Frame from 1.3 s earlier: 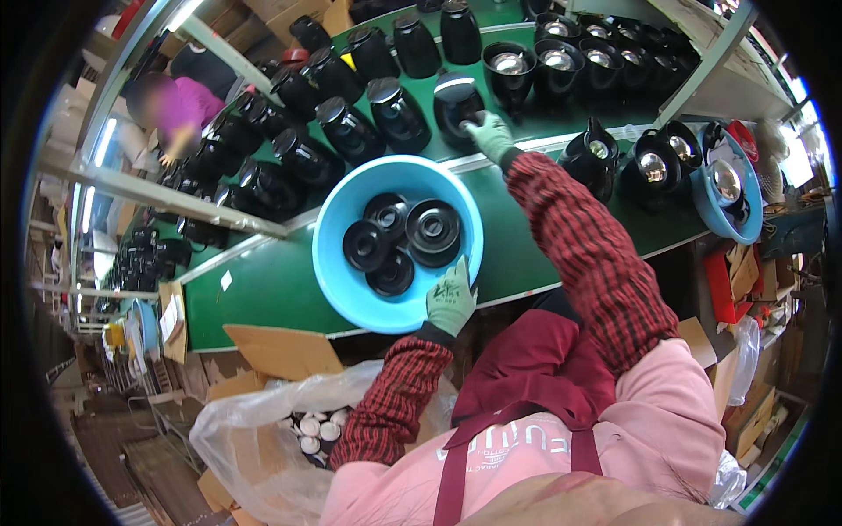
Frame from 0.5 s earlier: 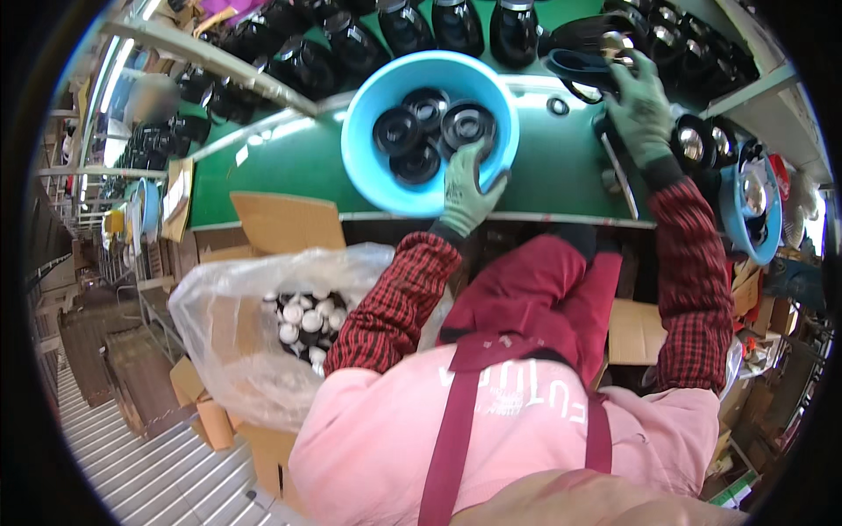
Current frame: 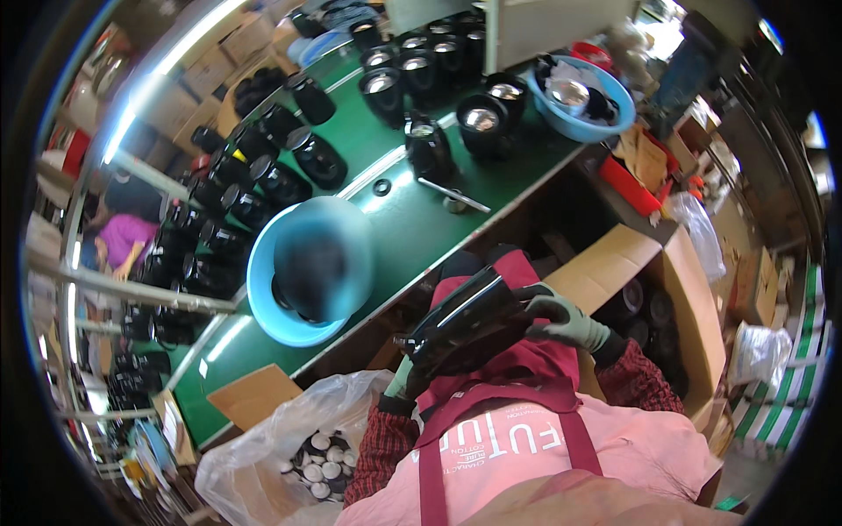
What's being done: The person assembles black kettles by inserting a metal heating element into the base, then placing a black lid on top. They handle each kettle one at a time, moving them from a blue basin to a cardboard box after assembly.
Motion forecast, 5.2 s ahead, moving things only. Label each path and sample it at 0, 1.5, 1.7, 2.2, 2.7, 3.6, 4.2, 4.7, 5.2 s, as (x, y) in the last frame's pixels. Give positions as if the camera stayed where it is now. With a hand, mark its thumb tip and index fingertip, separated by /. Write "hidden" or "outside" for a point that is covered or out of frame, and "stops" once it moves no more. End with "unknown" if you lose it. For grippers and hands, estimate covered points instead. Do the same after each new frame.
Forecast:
black kettle body: (471, 322) (448, 345) (441, 345) (464, 351) (460, 347) (455, 359) (431, 338) (467, 326) (518, 316)
round black base cap: hidden (526, 317) (515, 320) (542, 313) (531, 285) (514, 298) (492, 298) (520, 306) hidden
left hand: (441, 356)/(444, 332) (422, 358)/(420, 336) (423, 365)/(422, 344) (434, 366)/(417, 325) (428, 352)/(420, 321) (422, 365)/(420, 344) (428, 370)/(416, 343) (438, 340)/(417, 285) (530, 367)/(513, 335)
right hand: (528, 338)/(523, 319) (523, 364)/(524, 275) (511, 369)/(504, 285) (529, 328)/(500, 305) (555, 302)/(522, 238) (536, 316)/(493, 269) (500, 332)/(486, 269) (513, 298)/(490, 284) (556, 283)/(512, 286)

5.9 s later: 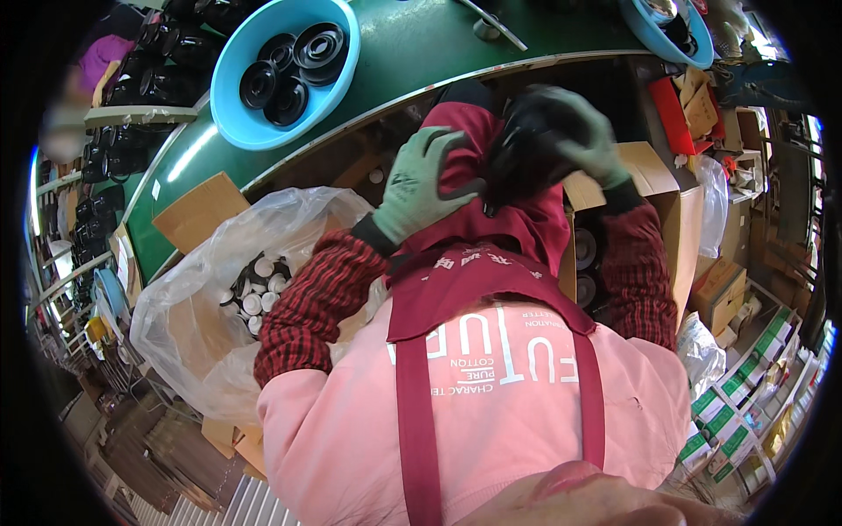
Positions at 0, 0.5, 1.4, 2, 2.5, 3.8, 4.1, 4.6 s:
black kettle body: (529, 147) (492, 150) (495, 163) (495, 163) (495, 163) (495, 163) (495, 163) (457, 104)
round black base cap: hidden (497, 129) (505, 138) (510, 142) (473, 142) (482, 164) (495, 141) (410, 111)
metal T-handle wrench: (489, 24) (481, 37) (512, 123) (525, 131) (473, 121) (490, 143) (508, 82) (485, 24)
left hand: (478, 195)/(465, 139) (487, 167)/(466, 105) (493, 125)/(487, 113) (520, 99)/(527, 62) (476, 98)/(467, 103) (467, 129)/(492, 124) (471, 96)/(476, 54) (454, 144)/(426, 92)
right hand: (549, 141)/(541, 94) (486, 49)/(497, 41) (550, 85)/(537, 65) (549, 88)/(534, 73) (449, 101)/(430, 81) (502, 153)/(520, 151) (520, 98)/(531, 77) (498, 65)/(503, 40)

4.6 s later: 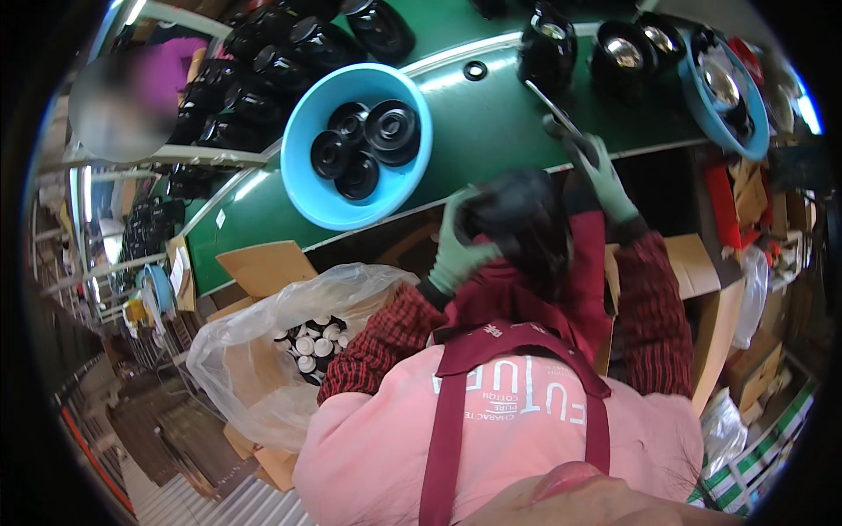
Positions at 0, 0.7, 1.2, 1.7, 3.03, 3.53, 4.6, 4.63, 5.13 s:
black kettle body: (522, 226) (431, 7) (420, 14) stops
black kettle body: outside outside outside (543, 222) (483, 270) (503, 291) (514, 292) (515, 287) (524, 280)
round black base cap: hidden hidden hidden hidden (650, 323) (604, 345) (611, 308) (612, 303) (615, 294)
left hand: (515, 256)/(495, 199) (488, 192)/(474, 158) (484, 195)/(470, 163) (493, 244)/(478, 194) (460, 296)/(467, 267) (457, 285)/(468, 261) (474, 283)/(480, 244) (476, 282)/(480, 243) (479, 269)/(482, 229)
right hand: (565, 163)/(572, 136) (439, 16)/(457, 8) outside (603, 240)/(603, 214) (629, 329)/(664, 298) (573, 359)/(607, 280) (617, 285)/(595, 234) (611, 275)/(592, 228) (600, 241)/(569, 219)

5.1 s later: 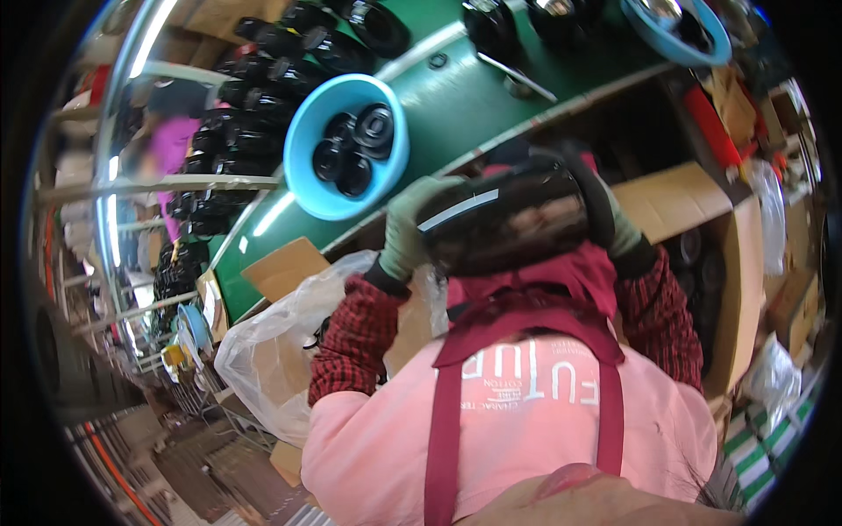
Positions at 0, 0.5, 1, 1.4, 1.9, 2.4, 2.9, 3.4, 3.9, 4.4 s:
black kettle body: (503, 218) (496, 222) (555, 230) (576, 264) (577, 262) (558, 251) (548, 201) (537, 222) stops
round black base cap: (588, 200) (576, 216) hidden hidden hidden hidden (542, 180) (535, 178) (540, 190) (541, 199)
metal T-handle wrench: (517, 80) (517, 80) (517, 80) (517, 80) (517, 80) (517, 80) (517, 80) (515, 121) (540, 167) (536, 175)
left hand: (460, 220)/(456, 185) (457, 223)/(457, 190) (547, 278)/(511, 174) (559, 309)/(555, 270) (559, 299)/(554, 263) (566, 305)/(540, 223) (534, 249)/(510, 181) (503, 176)/(493, 135) (534, 164)/(525, 157) (530, 173)/(518, 167)
right hand: (565, 163)/(533, 154) (554, 184)/(534, 159) (570, 240)/(565, 203) (555, 279)/(551, 246) (548, 288)/(541, 263) (580, 247)/(549, 243) (547, 189)/(538, 159) (541, 125)/(535, 114) (552, 165)/(541, 148) (545, 166)/(530, 153)

